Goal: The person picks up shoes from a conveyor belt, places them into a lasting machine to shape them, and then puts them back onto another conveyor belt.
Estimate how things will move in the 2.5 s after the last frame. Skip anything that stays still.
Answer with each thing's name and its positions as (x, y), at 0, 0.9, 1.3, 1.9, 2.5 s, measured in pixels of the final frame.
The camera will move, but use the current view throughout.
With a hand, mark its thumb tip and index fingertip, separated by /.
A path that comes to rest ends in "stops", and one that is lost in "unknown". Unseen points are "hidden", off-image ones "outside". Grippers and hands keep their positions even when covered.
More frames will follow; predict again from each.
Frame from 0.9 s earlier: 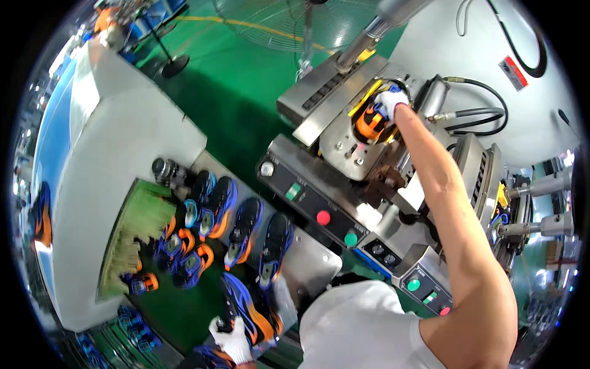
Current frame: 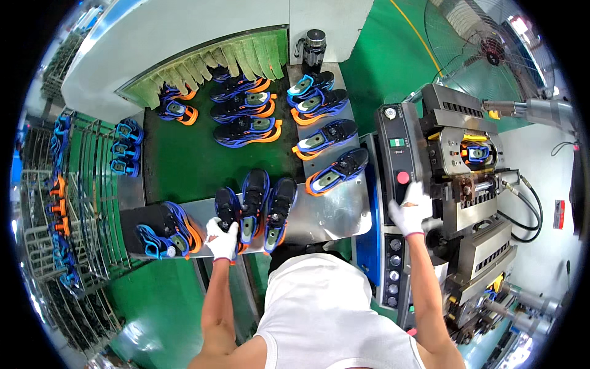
black, blue and orange sneaker: (337, 172) (337, 171) (351, 190) (334, 140) (335, 139)
black, blue and orange sneaker: (325, 138) (327, 139) (331, 173) (317, 185) (317, 185)
left hand: (233, 224)/(218, 221) (326, 154)/(322, 132) (329, 189)/(326, 173) (284, 147)/(283, 135) (319, 117)/(312, 97)
right hand: (394, 205)/(418, 182) (326, 180)/(336, 183) (355, 211)/(357, 204) (322, 142)/(338, 147) (328, 141)/(344, 143)

